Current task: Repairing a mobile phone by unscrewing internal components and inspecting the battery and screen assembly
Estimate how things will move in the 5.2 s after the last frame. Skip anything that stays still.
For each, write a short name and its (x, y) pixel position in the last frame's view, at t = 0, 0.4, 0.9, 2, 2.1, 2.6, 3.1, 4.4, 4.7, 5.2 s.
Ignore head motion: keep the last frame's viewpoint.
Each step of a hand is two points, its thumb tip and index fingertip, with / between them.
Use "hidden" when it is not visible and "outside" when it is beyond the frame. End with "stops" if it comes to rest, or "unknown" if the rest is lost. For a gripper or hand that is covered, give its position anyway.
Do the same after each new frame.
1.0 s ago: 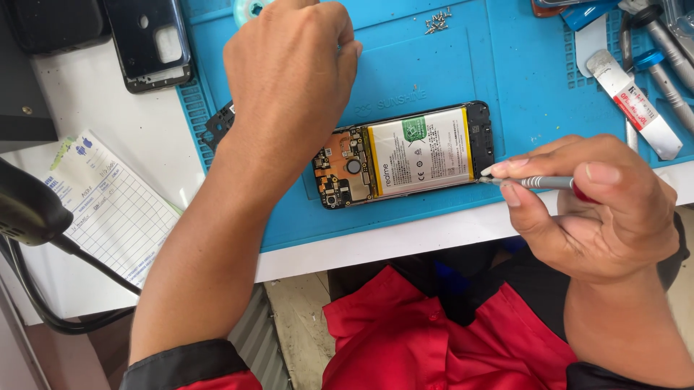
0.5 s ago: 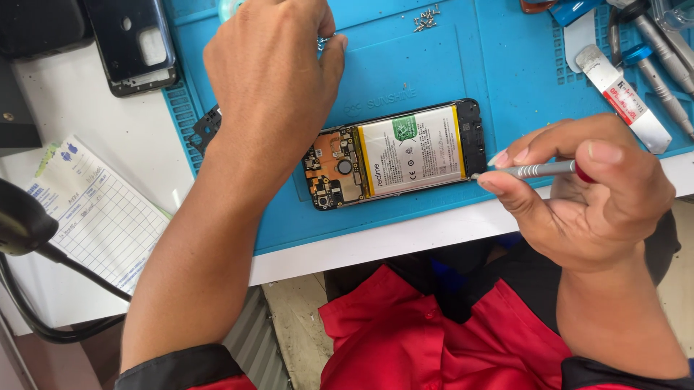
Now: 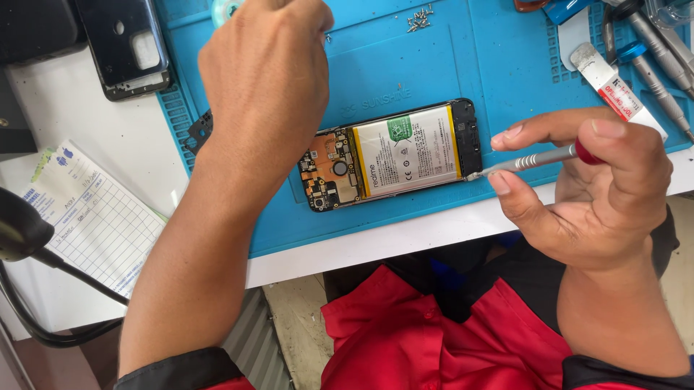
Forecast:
silver precision screwdriver with red cap: (536, 160) (533, 165) (534, 168) (542, 160) (545, 154) (546, 155) (546, 152) (615, 83) (621, 69) (573, 98)
left hand: (298, 36)/(314, 34) (297, 64)/(317, 48) (371, 71)/(355, 76) (447, 175)/(412, 160) (446, 173)/(413, 162) (451, 193)/(434, 173) (452, 180)/(432, 177) (322, 44)/(313, 43) (323, 48)/(311, 34) (424, 215)/(432, 104)
right hand: (498, 172)/(586, 128) (493, 174)/(587, 134) (500, 178)/(579, 147) (509, 180)/(599, 126) (499, 178)/(604, 122) (508, 183)/(611, 124) (503, 174)/(611, 114) (587, 97)/(653, 68) (609, 101)/(609, 82) (586, 124)/(562, 83)

